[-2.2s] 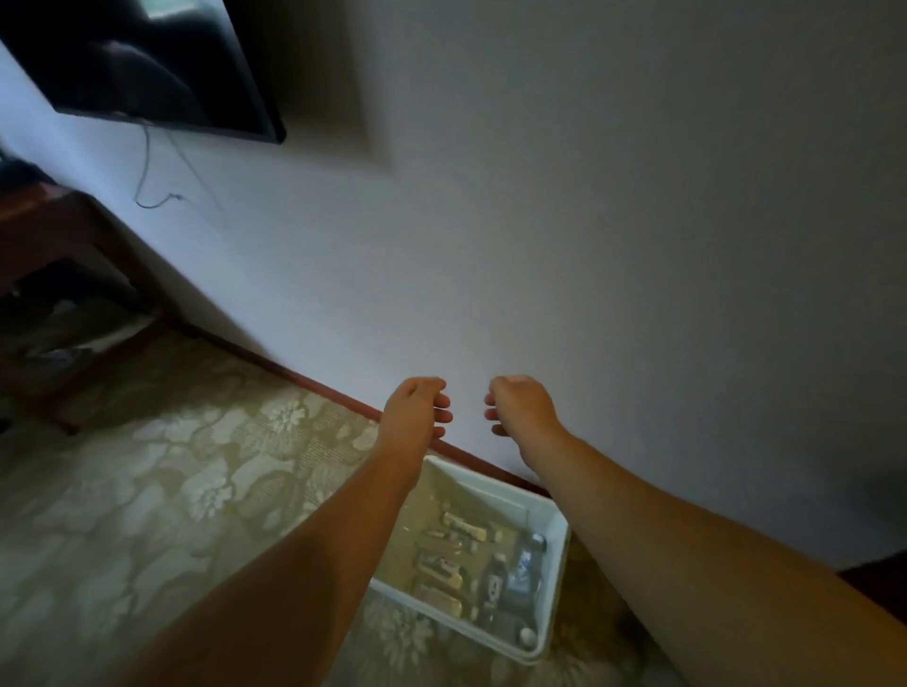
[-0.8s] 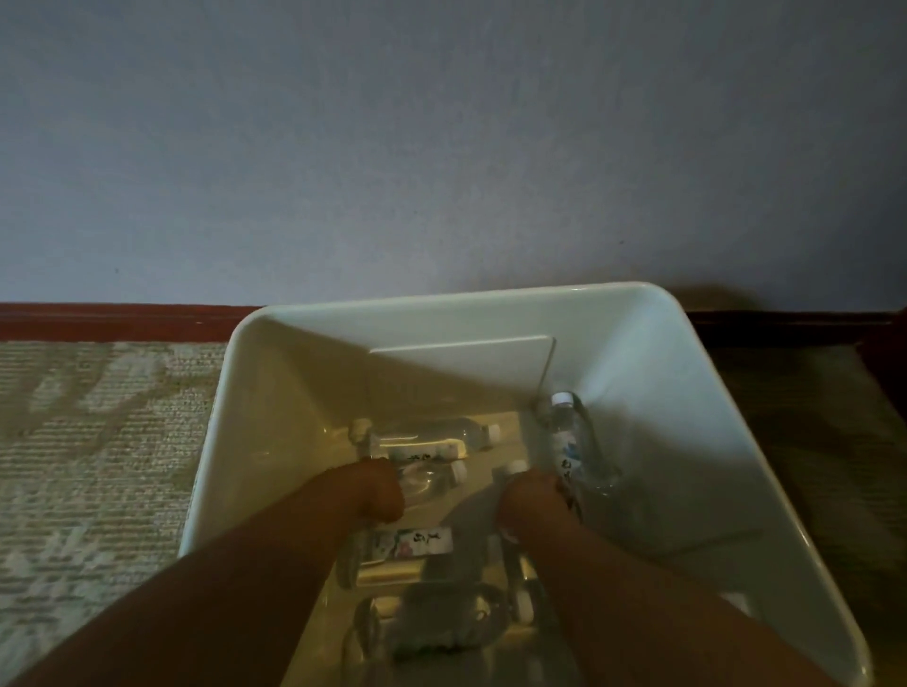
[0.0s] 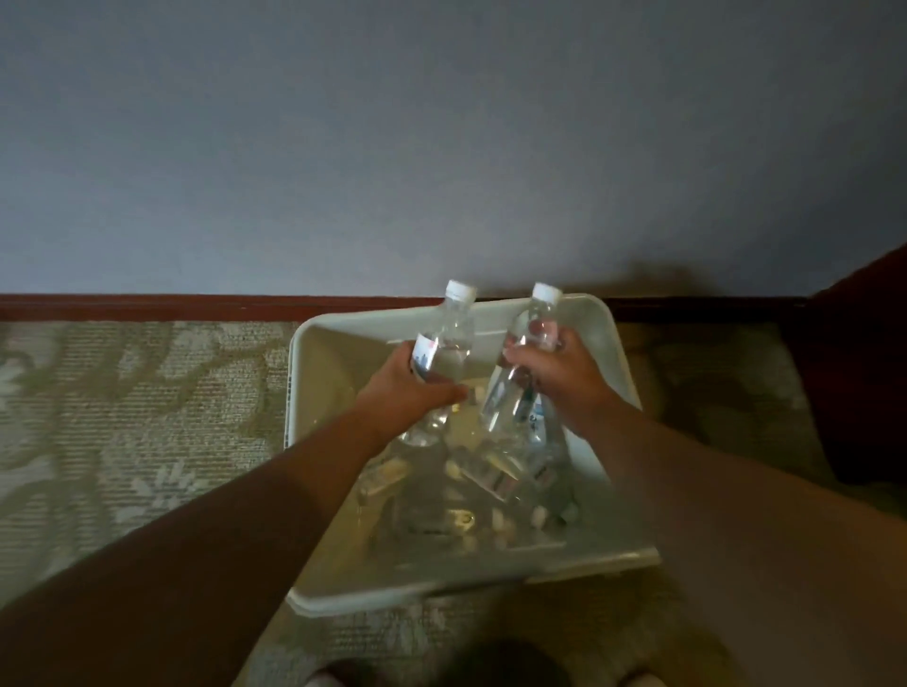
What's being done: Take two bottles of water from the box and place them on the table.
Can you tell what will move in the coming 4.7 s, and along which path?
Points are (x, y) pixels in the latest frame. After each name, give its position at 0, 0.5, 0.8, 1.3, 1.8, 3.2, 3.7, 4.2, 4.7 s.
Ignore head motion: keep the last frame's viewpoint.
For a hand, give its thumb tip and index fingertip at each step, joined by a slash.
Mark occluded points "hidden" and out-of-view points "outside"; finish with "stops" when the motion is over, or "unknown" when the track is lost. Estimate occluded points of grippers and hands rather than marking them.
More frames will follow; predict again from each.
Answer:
clear water bottle with white cap: (519, 363) outside hidden hidden hidden hidden hidden hidden hidden

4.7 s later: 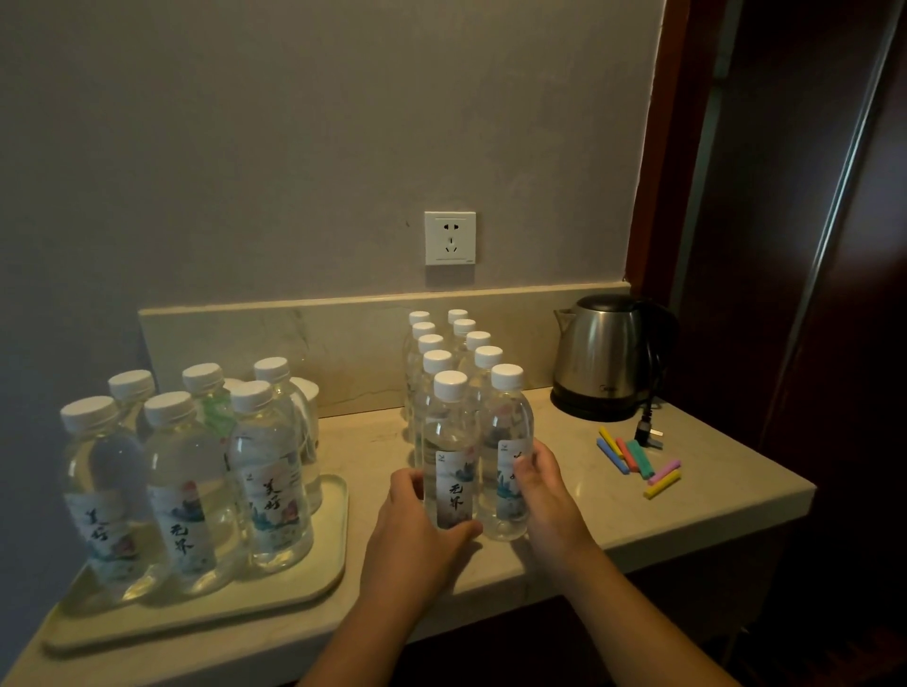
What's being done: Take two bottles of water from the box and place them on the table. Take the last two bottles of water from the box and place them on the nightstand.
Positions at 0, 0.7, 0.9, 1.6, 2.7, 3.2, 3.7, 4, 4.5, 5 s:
clear water bottle with white cap: (449, 459) (429, 469) (429, 469) hidden hidden hidden hidden hidden hidden hidden
left hand: (483, 520)/(432, 471) (324, 409)/(323, 388) outside unknown
right hand: (511, 456)/(503, 432) (425, 398)/(422, 371) outside outside outside outside outside outside outside outside

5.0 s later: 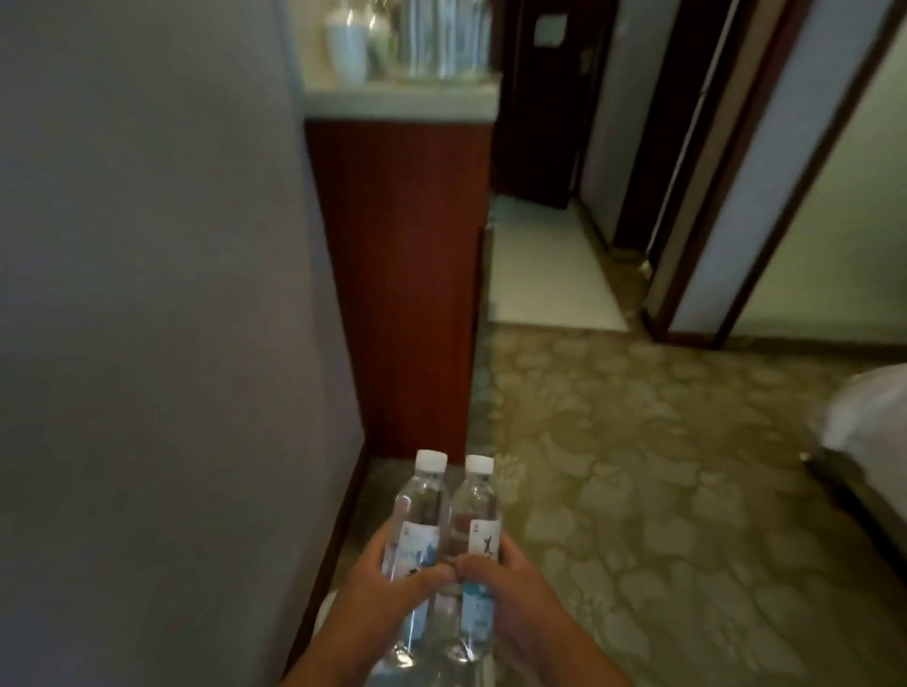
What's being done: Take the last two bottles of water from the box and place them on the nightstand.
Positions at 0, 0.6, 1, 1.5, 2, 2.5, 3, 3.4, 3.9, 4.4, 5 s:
clear water bottle with white cap: (415, 557) outside hidden hidden hidden hidden hidden hidden hidden hidden hidden
left hand: (461, 587)/(431, 520) outside unknown
right hand: (446, 580)/(450, 542) outside unknown

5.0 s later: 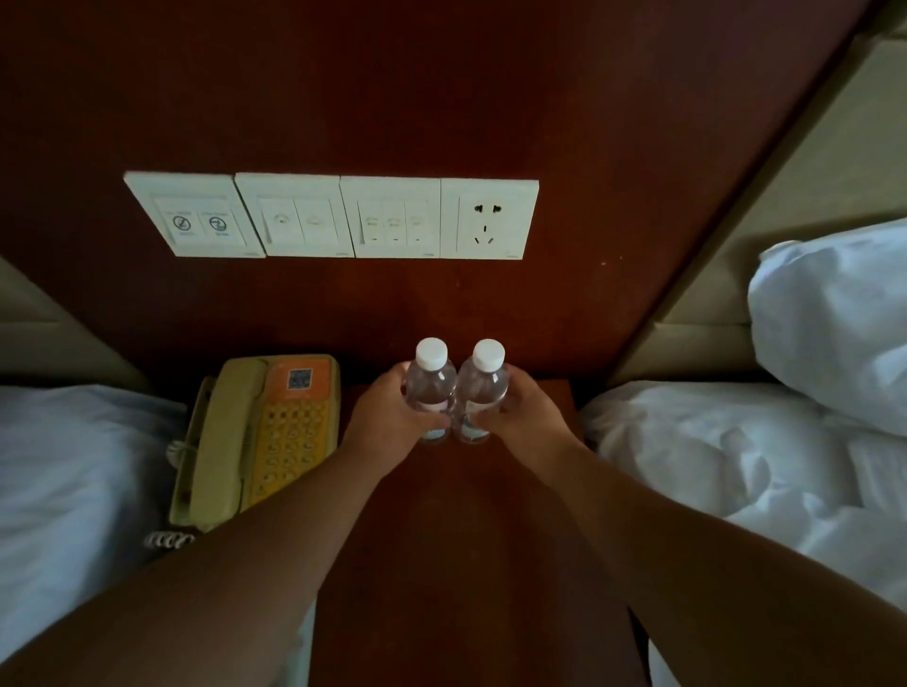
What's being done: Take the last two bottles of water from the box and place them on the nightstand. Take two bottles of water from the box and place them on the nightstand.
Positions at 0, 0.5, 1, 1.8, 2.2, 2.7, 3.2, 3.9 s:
clear water bottle with white cap: (431, 392) (428, 398) (431, 374) hidden hidden hidden hidden hidden
left hand: (452, 425)/(428, 373) (457, 448)/(409, 367) (217, 368)/(235, 354) unknown
right hand: (469, 419)/(479, 371) (467, 445)/(489, 379) (294, 366)/(288, 398) unknown

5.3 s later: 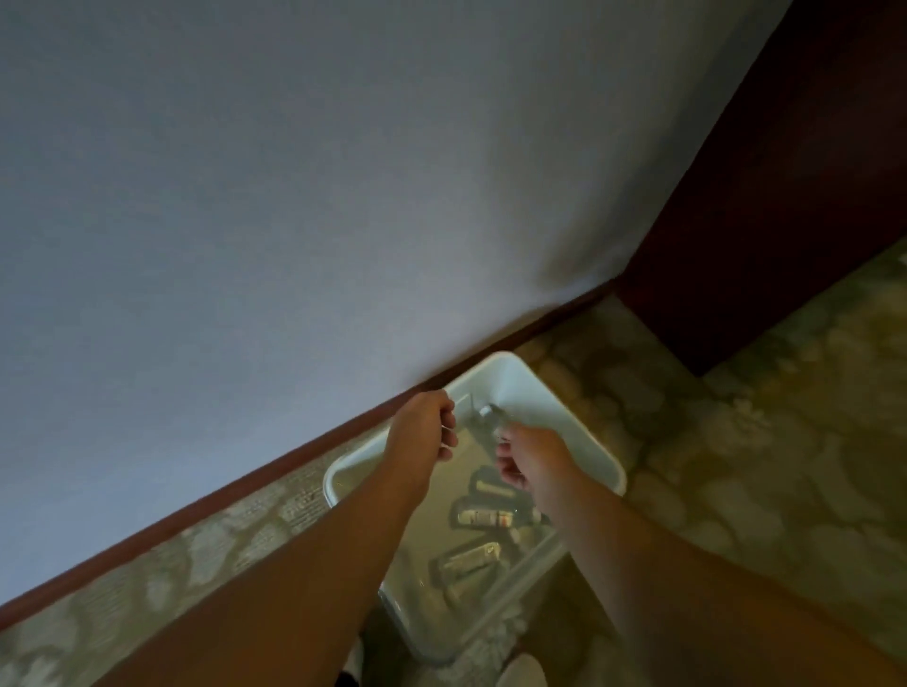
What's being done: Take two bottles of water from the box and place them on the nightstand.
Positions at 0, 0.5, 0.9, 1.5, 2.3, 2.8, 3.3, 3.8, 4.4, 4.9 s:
clear water bottle with white cap: (493, 516) (495, 519) (485, 474) (463, 364) hidden hidden hidden hidden hidden hidden
clear water bottle with white cap: (496, 483) (511, 436) (522, 400) (538, 347) hidden hidden hidden hidden hidden hidden
left hand: (443, 407)/(452, 414) (491, 528)/(485, 499) unknown

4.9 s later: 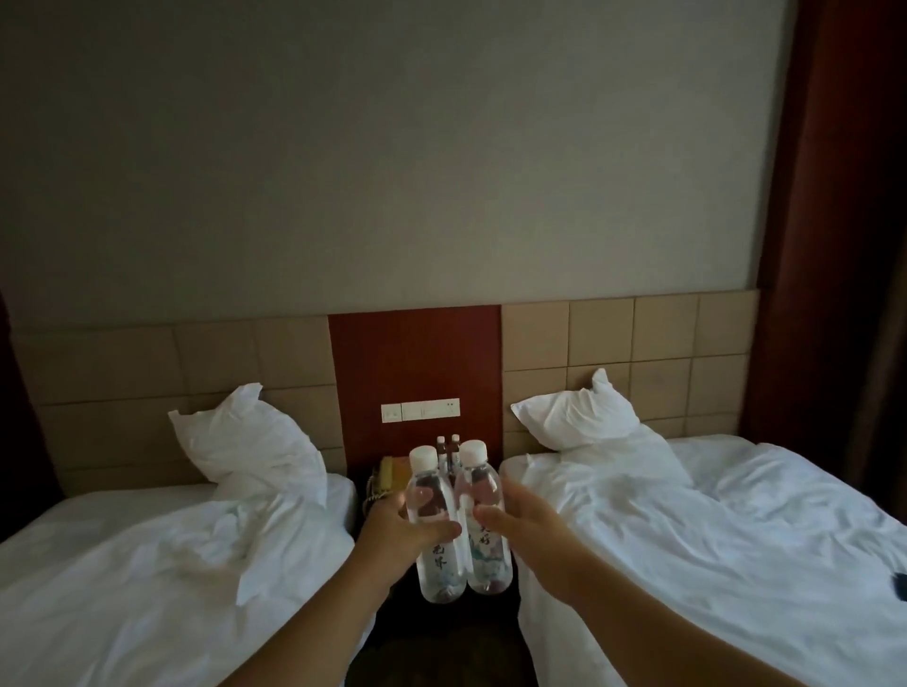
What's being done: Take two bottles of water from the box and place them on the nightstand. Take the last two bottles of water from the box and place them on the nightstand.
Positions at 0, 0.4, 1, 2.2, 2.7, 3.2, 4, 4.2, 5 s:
clear water bottle with white cap: (434, 525) (423, 436) (437, 424) (442, 461) (443, 464) hidden hidden hidden hidden
clear water bottle with white cap: (482, 518) (449, 426) (454, 423) (457, 463) (458, 465) hidden hidden hidden hidden
left hand: (462, 526)/(439, 493) (438, 437)/(428, 420) (448, 427)/(441, 419) (450, 466)/(438, 456) (446, 474)/(429, 465) (376, 384)/(378, 381) (140, 373)/(146, 375) outside unknown
right hand: (475, 512)/(464, 492) (443, 425)/(440, 409) (452, 425)/(449, 413) (454, 466)/(460, 456) (462, 473)/(472, 466) (391, 384)/(390, 385) (161, 374)/(168, 378) (25, 488)/(39, 503) unknown

